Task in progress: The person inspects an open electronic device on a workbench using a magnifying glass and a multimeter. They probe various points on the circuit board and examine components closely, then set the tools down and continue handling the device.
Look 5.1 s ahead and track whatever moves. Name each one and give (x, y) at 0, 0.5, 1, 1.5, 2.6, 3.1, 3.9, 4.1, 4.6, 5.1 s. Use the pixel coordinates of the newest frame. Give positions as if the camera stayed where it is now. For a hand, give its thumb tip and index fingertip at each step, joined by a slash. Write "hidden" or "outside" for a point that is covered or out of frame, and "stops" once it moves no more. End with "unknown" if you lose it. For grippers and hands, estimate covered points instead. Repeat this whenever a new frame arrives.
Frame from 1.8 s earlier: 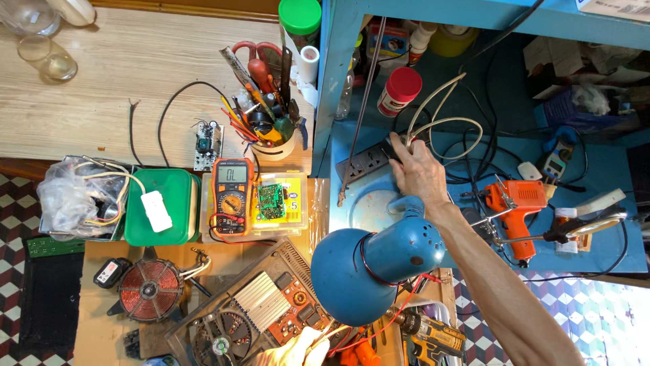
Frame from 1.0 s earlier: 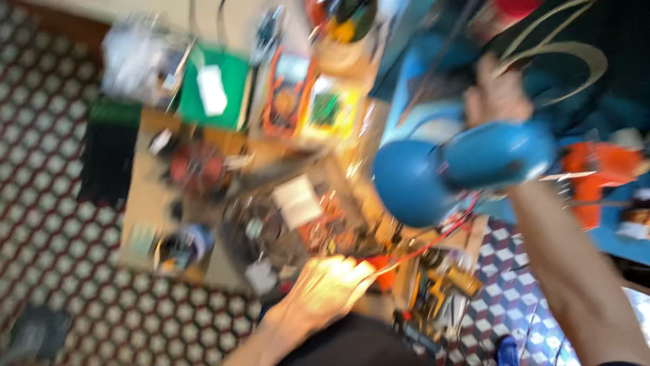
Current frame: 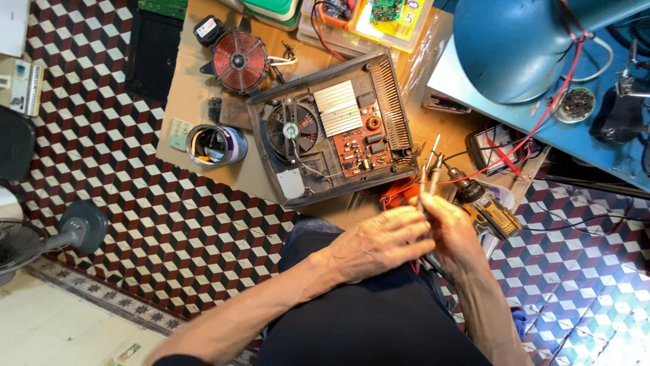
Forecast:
red multimeter probe: (420, 193) (358, 209) (286, 189) (301, 223) (321, 180) (321, 177) (337, 193) (326, 189) (360, 177) (300, 188)
black multimeter probe: (433, 185) (373, 212) (514, 319) (490, 365) (402, 207) (384, 195) (370, 192) (378, 195) (369, 178) (306, 180)
left hand: (407, 252)/(426, 242) (359, 214)/(369, 224) (288, 181)/(292, 172) (314, 197)/(320, 187) (323, 186)/(328, 181) (324, 182)/(323, 173) (335, 196)/(339, 187) (324, 194)/(327, 185) (357, 185)/(373, 185) (313, 189)/(320, 189)
right hand: (426, 198)/(413, 204) (370, 220)/(361, 223) (543, 308)/(558, 298) (501, 356)/(521, 354) (397, 203)/(401, 191) (382, 196)/(389, 186) (373, 190)/(373, 182) (381, 191)/(381, 182) (360, 207)/(370, 175) (521, 229)/(536, 213)

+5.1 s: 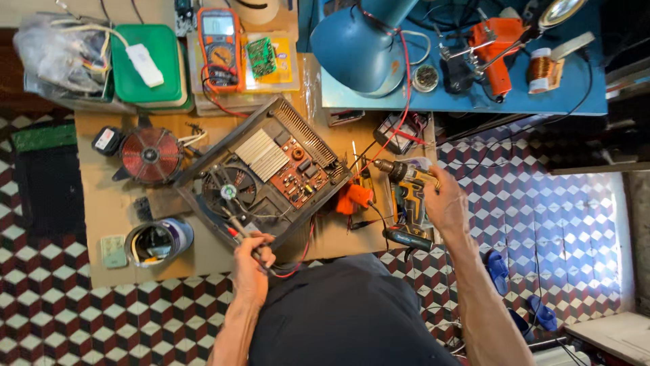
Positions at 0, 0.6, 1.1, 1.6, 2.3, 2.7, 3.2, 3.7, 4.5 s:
red multimeter probe: (242, 242) (232, 328) (213, 272) (229, 248) (232, 240) (214, 201) (221, 189) stops
black multimeter probe: (244, 232) (235, 324) (215, 266) (231, 242) (235, 236) (223, 184) (226, 179) stops
round copper induction coil: (150, 155) (150, 155) (150, 155) (150, 155) (150, 155) (150, 155) (163, 157) (145, 142) outside
black and yellow flashlight: (108, 140) (108, 140) (108, 140) (108, 140) (39, 142) (260, 157) (293, 227) (245, 243) (173, 247)
left hand: (256, 237)/(262, 234) (235, 300)/(235, 290) (227, 255)/(235, 260) (241, 236)/(253, 257) (241, 236)/(249, 236) (223, 187)/(211, 187) (159, 173)/(167, 180) (142, 159)/(148, 158) outside
right hand: (427, 181)/(430, 165) (313, 249)/(302, 240) (310, 259)/(303, 247) (97, 168)/(76, 146) (21, 152)/(17, 123) (233, 115)/(220, 138) (277, 188)/(257, 207) (231, 199)/(210, 212) (144, 189)/(128, 221)

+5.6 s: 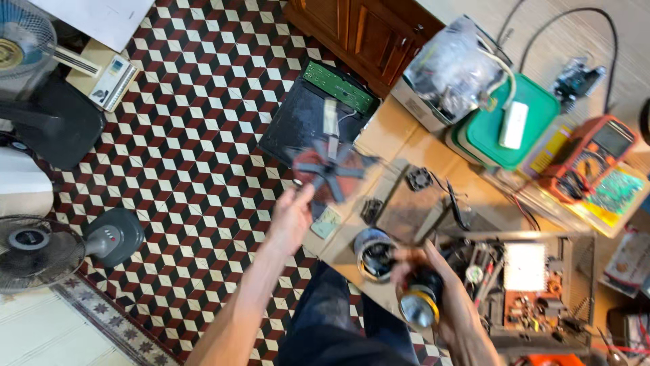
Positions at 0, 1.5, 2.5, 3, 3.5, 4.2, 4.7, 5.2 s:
open induction cooker base with circuit board: (516, 285) (516, 285) (516, 285) (516, 285) (516, 285) (516, 285) (475, 276) (517, 288)
round copper induction coil: (329, 170) (321, 121) stops
black and yellow flashlight: (420, 300) outside outside outside outside outside (498, 350) (583, 358)
left hand: (310, 187)/(311, 183) (427, 310)/(421, 284) (432, 339)/(439, 340) (476, 362)/(467, 360) (522, 341)/(521, 332) outside (494, 237)/(478, 217) (518, 247)/(471, 230)
right hand: (431, 244)/(397, 255) outside outside outside outside outside outside/(524, 357) outside

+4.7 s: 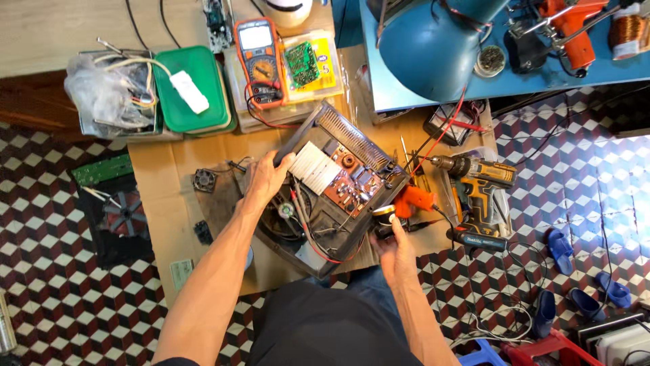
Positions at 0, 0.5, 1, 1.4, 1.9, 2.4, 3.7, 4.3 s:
open induction cooker base with circuit board: (320, 191) (327, 176) (306, 135) (310, 129) (309, 129) (307, 131) (298, 159) (307, 148)
black and yellow flashlight: (385, 221) (407, 175) (435, 156) (437, 152) (441, 148) (442, 161) (372, 171) (397, 182)
magnifying glass with clip stand: (574, 25) (574, 25) (574, 25) (574, 25) (574, 25) (574, 25) (574, 25) (616, 9)
left hand: (291, 157)/(278, 153) (271, 159)/(265, 172) (249, 155)/(260, 161) (253, 152)/(264, 156) (257, 152)/(258, 165) (259, 154)/(262, 166) (260, 163)/(274, 165) (260, 164)/(265, 174)
right hand: (395, 218)/(385, 212) (427, 170)/(416, 165) (445, 148)/(462, 135) (440, 145)/(474, 121) (439, 142)/(480, 113) (441, 153)/(472, 125) (393, 174)/(406, 132) (587, 9)/(575, 12)

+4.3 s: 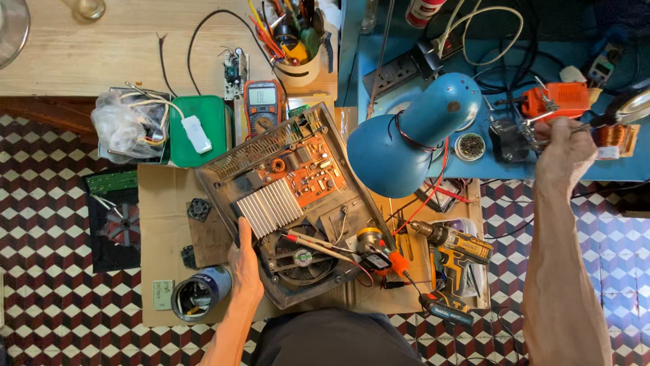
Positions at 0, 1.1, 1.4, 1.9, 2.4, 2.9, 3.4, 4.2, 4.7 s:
open induction cooker base with circuit board: (291, 206) (284, 211) (291, 216) (306, 226) (303, 223) stops
magnifying glass with clip stand: (594, 122) (528, 288) (470, 249) (387, 228) (379, 227) stops
left hand: (242, 219)/(251, 223) (237, 235)/(251, 230) (241, 240)/(254, 236) (249, 236)/(260, 239) (243, 239)/(254, 243) (239, 241)/(256, 242) (242, 240)/(252, 245) (240, 240)/(257, 240) (240, 241)/(257, 241)
right hand: (563, 121)/(554, 120) (512, 294)/(498, 291) (471, 263)/(461, 263) (401, 239)/(396, 223) (391, 239)/(384, 220) stops

